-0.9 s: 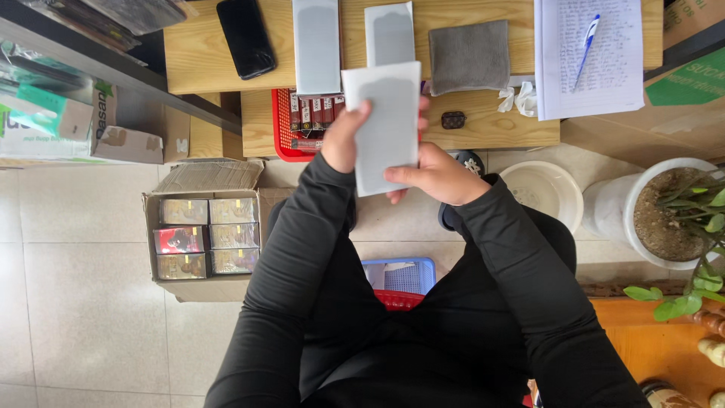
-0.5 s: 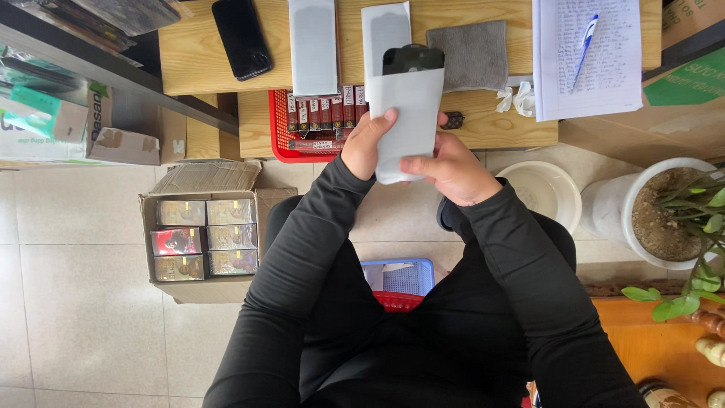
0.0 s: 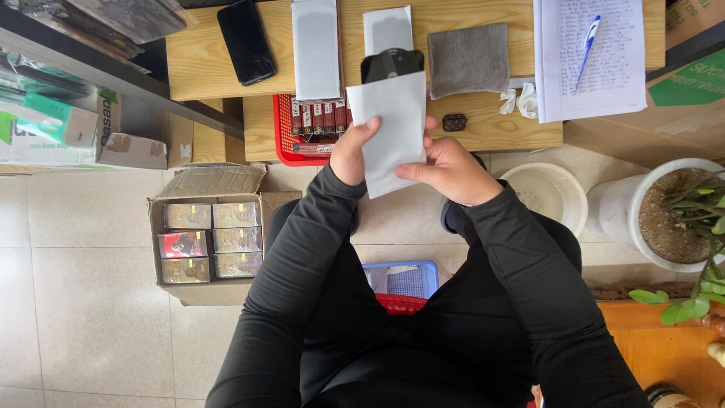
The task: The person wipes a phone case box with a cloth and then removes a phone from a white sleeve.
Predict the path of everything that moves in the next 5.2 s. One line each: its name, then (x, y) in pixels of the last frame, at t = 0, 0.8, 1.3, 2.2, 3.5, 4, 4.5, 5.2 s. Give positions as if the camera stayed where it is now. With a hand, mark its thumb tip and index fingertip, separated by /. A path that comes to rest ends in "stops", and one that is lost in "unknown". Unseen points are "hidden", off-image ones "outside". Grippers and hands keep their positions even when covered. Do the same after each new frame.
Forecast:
white paper sleeve: (390, 134) (454, 214) (449, 199) (397, 154) (353, 132) (395, 158) (339, 117) (402, 161)
black glass screen protector with eagle logo: (395, 110) (477, 141) (472, 128) (400, 154) (366, 131) (401, 159) (353, 121) (406, 163)
left hand: (386, 118)/(417, 106) (440, 178)/(497, 206) (425, 156)/(493, 179) (372, 113)/(428, 113) (335, 91)/(380, 89) (381, 113)/(426, 132) (312, 83)/(367, 80) (393, 121)/(415, 119)
right hand: (395, 174)/(391, 168) (542, 96)/(485, 78) (540, 79)/(493, 64) (436, 142)/(427, 91) (372, 214)/(348, 172) (426, 153)/(408, 101) (363, 227)/(340, 184) (418, 163)/(393, 116)

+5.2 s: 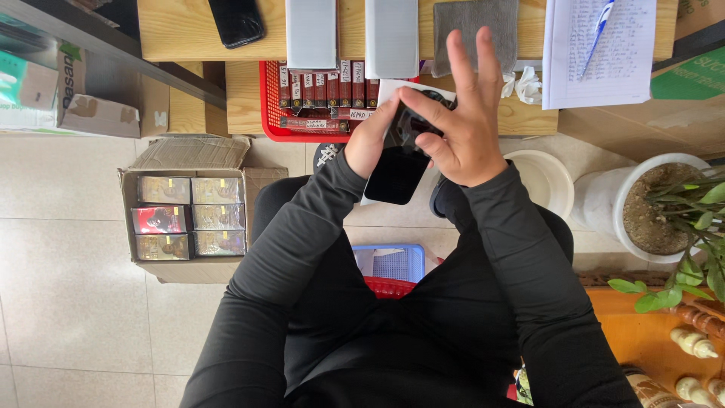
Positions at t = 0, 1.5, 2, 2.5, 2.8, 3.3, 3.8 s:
white paper sleeve: (403, 143) (385, 122) (331, 84) (336, 83) (346, 88) (343, 87) (351, 90)
black glass screen protector with eagle logo: (408, 145) (394, 125) (339, 85) (342, 75) (349, 78) (347, 78) (361, 83)
left hand: (397, 99)/(420, 97) (368, 85)/(397, 78) (300, 55)/(351, 36) (288, 51)/(297, 15) (296, 52)/(319, 18) (295, 52)/(322, 21) (315, 49)/(334, 18)
right hand: (425, 147)/(400, 93) (425, 138)/(426, 65) (401, 184)/(379, 119) (390, 195)/(367, 137) (398, 183)/(375, 131) (402, 183)/(384, 130) (388, 195)/(366, 147)

